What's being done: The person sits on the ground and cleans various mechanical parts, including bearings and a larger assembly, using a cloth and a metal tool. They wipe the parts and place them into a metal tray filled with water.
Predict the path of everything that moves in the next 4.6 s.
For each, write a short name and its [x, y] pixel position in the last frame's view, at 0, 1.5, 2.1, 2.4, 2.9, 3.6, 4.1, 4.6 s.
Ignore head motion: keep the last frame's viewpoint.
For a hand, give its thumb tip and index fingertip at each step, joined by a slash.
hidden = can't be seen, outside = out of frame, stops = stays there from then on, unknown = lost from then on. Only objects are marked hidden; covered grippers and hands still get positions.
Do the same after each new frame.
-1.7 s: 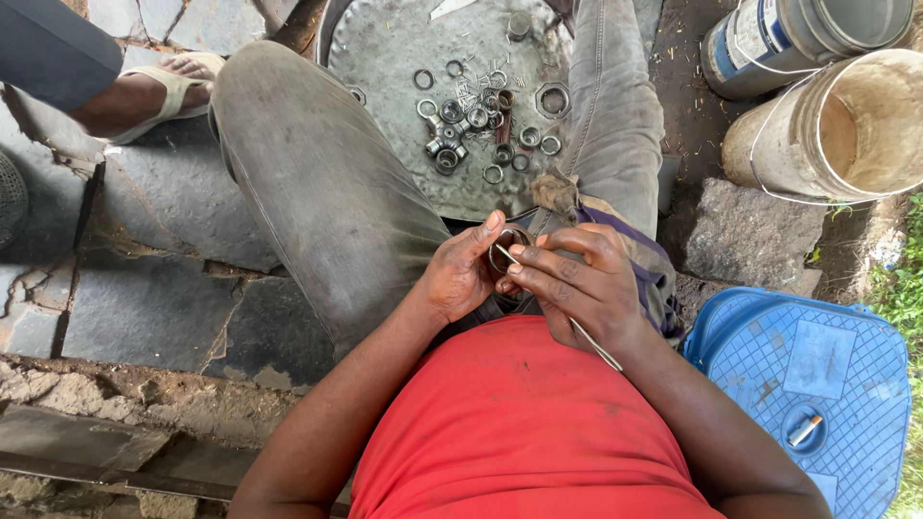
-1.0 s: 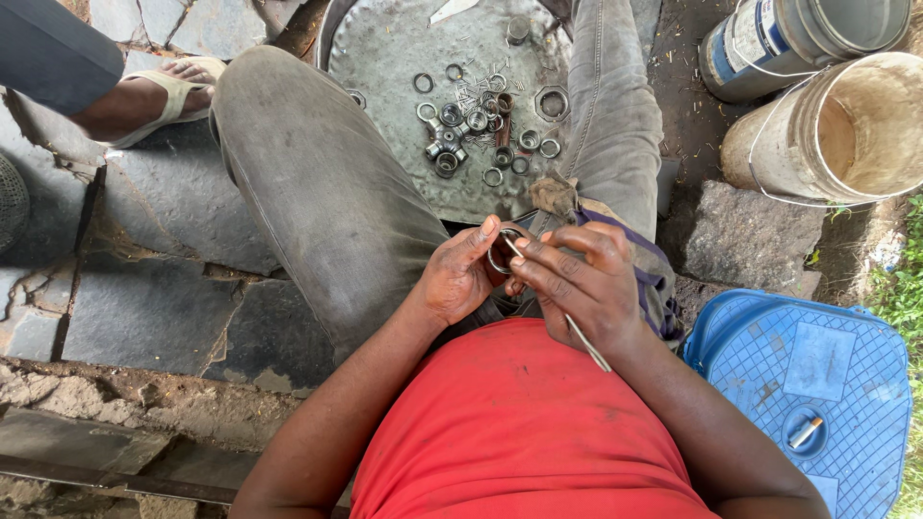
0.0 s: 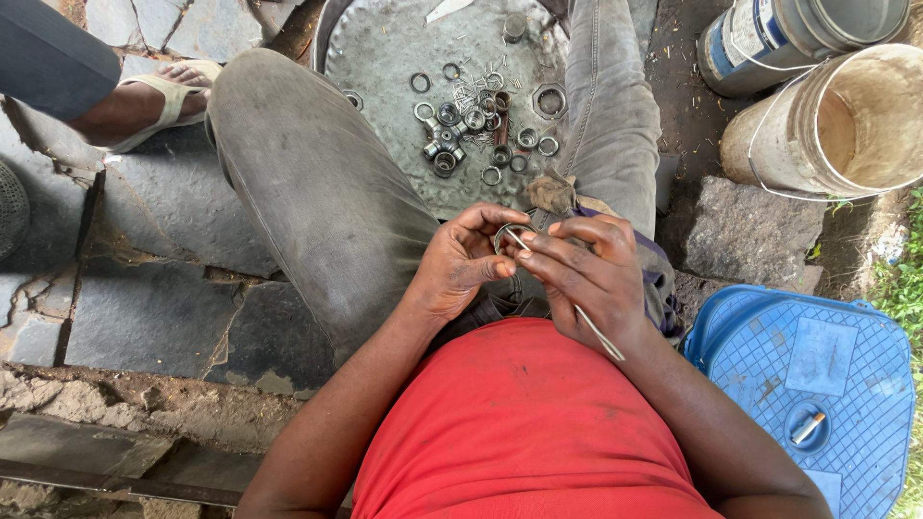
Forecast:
small metal ring: [511, 241] [472, 241] [471, 242] [470, 243] [499, 230] [515, 241] [507, 242] [504, 237]
thin metal rod tool: [565, 294] [693, 262] [629, 311] [657, 329] [697, 263] [554, 234] [627, 262] [591, 282]
dirty purple-striped cloth: [629, 242] [612, 256] [610, 238] [608, 247] [594, 220] stops
left hand: [510, 269]/[520, 217] [477, 209]/[495, 210] [479, 210]/[495, 215] [476, 210]/[492, 215] [451, 181]/[521, 177] [491, 226]/[530, 227] [482, 249]/[523, 217] [486, 251]/[513, 211]
right hand: [538, 269]/[523, 255] [652, 250]/[650, 243] [630, 311]/[612, 284] [638, 335]/[629, 321] [666, 279]/[665, 262] [519, 265]/[517, 215] [634, 257]/[606, 249] [568, 268]/[564, 257]

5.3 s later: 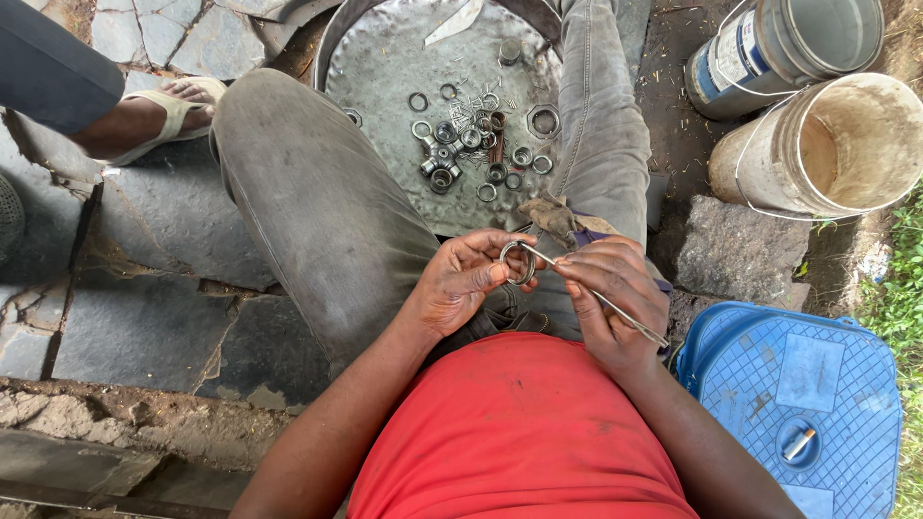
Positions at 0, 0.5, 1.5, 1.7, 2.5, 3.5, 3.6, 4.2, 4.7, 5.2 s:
small metal ring: [518, 262] [515, 265] [515, 264] [512, 259] [512, 257] [504, 239] stops
thin metal rod tool: [593, 294] [594, 298] [605, 284] [588, 292] [569, 291] [653, 294] [653, 309] [669, 301] [662, 328] [690, 305]
left hand: [500, 269]/[528, 240] [496, 265]/[528, 243] [491, 266]/[528, 242] [495, 270]/[527, 234] [496, 269]/[523, 238] [483, 238]/[516, 221] [487, 238]/[518, 223] stops
right hand: [563, 276]/[563, 267] [566, 280]/[561, 271] [572, 273]/[567, 262] [559, 282]/[557, 264] [544, 298]/[538, 273] [639, 289]/[636, 273] [630, 300]/[633, 279] [656, 299]/[654, 287] [669, 345]/[645, 316] [697, 303]/[678, 301]

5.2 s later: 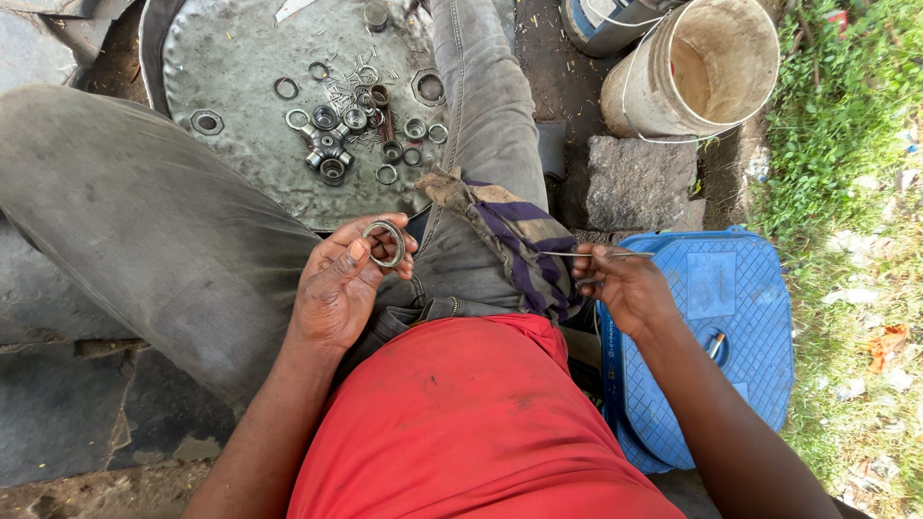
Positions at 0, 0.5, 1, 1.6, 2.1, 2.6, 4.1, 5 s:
small metal ring: [382, 244] [400, 280] [403, 293] [381, 268] [381, 261] [383, 257] [371, 249] [366, 249]
thin metal rod tool: [596, 254] [514, 253] [430, 239] [604, 146] [583, 220] [566, 283] [479, 146] [473, 156]
left hand: [356, 247]/[400, 220] [369, 281]/[434, 246] [376, 290]/[438, 245] [352, 264]/[412, 218] [352, 257]/[409, 216] [351, 251]/[408, 215] [343, 247]/[388, 226] [338, 247]/[384, 226]
right hand: [601, 251]/[585, 253] [502, 257]/[501, 242] [438, 255]/[431, 237] [586, 138]/[588, 128] [565, 213]/[550, 174] [567, 296]/[553, 279] [489, 150]/[488, 131] [411, 195]/[410, 183]

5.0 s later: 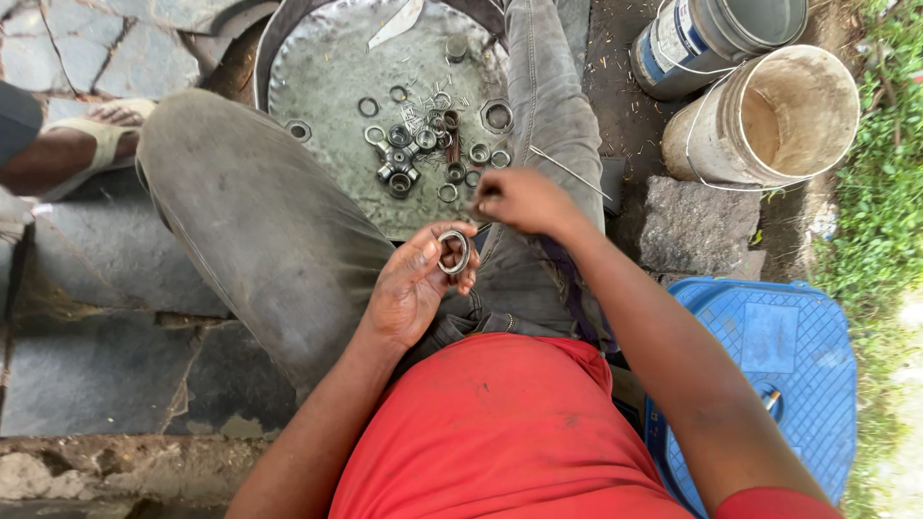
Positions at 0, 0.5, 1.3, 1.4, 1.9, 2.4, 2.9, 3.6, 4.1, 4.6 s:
small metal ring: [451, 251] [460, 253] [470, 261] [470, 261] [479, 272] [487, 264] [488, 258] [710, 222] [525, 247] [504, 255]
dirty purple-striped cloth: [560, 271] [560, 271] [560, 271] [560, 271] [560, 271] [560, 271] [560, 271] [589, 288] [475, 261] [484, 273]
left hand: [430, 245]/[467, 232] [442, 243]/[475, 234] [454, 256]/[476, 251] [454, 255]/[474, 254] [471, 264]/[482, 261] [488, 268]/[482, 268] [486, 270]/[489, 266] [568, 318]/[571, 228] [455, 229]/[457, 242] [496, 272]/[494, 260]
right hand: [482, 208]/[482, 197] [517, 256]/[511, 241] [481, 255]/[480, 247] [478, 263]/[478, 248] [488, 258]/[482, 241] [496, 261]/[489, 247] [501, 252]/[505, 240] [733, 180]/[710, 179] [539, 236]/[543, 222] [510, 255]/[509, 238]

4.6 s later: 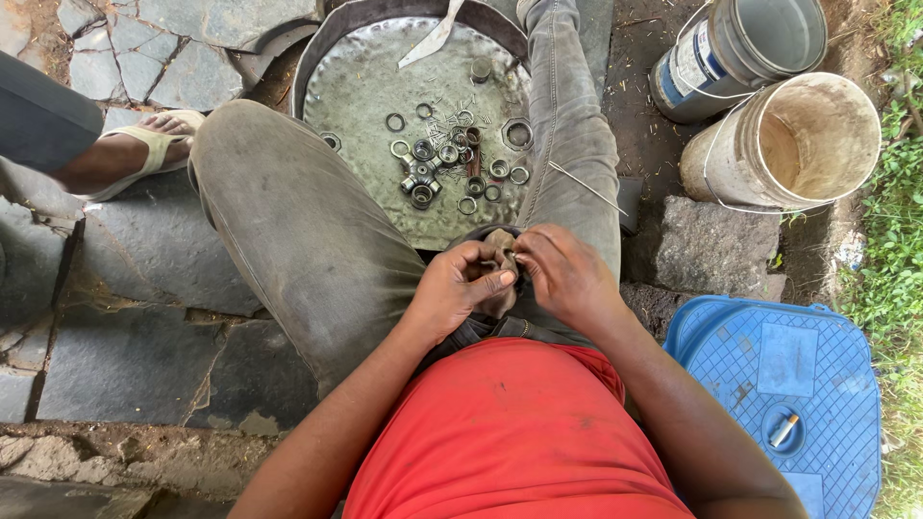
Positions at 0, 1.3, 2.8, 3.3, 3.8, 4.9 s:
small metal ring: [516, 259] [504, 244] [494, 254] [503, 249] [495, 256] [498, 254]
right hand: [523, 260]/[521, 243] [518, 242]/[518, 233] [518, 257]/[501, 237] [513, 245]/[511, 238] [519, 261]/[502, 239] [518, 257]/[505, 241]

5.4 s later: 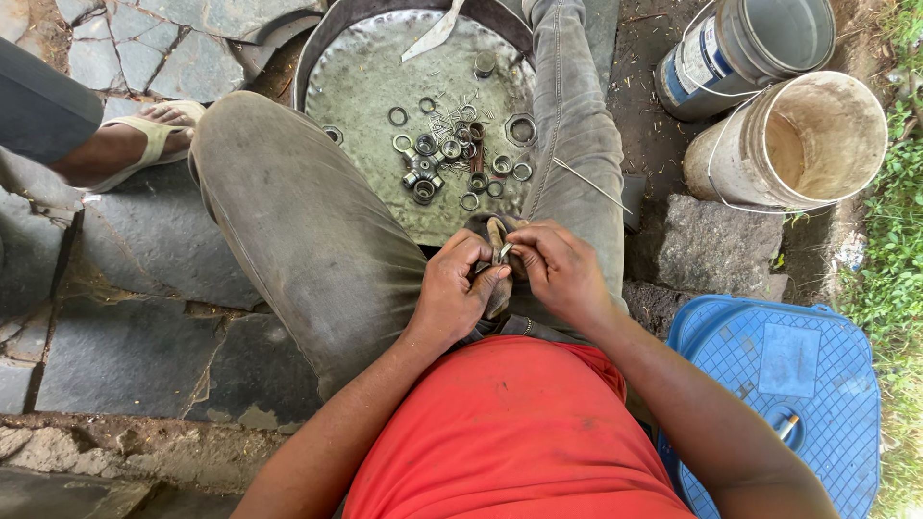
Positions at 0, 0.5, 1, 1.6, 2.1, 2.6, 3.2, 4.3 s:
small metal ring: [503, 252] [501, 242] [487, 231] [462, 215] [446, 208] [486, 230] [489, 236] [493, 239]
dirty purple-striped cloth: [498, 274] [499, 274] [498, 263] [479, 256] [481, 248] [516, 251] [507, 260] [507, 266]
left hand: [505, 271]/[488, 268] [500, 258]/[488, 258] [474, 235]/[475, 239] [453, 222]/[458, 215] [437, 218]/[440, 220] [489, 241]/[477, 249] [497, 252]/[491, 253] [494, 254]/[495, 258]
right hand: [518, 247]/[515, 236] [523, 246]/[515, 239] [560, 223]/[552, 223] [514, 279]/[516, 258] [534, 275]/[537, 263] [529, 225]/[525, 214] [506, 233]/[507, 222] [508, 238]/[506, 218]

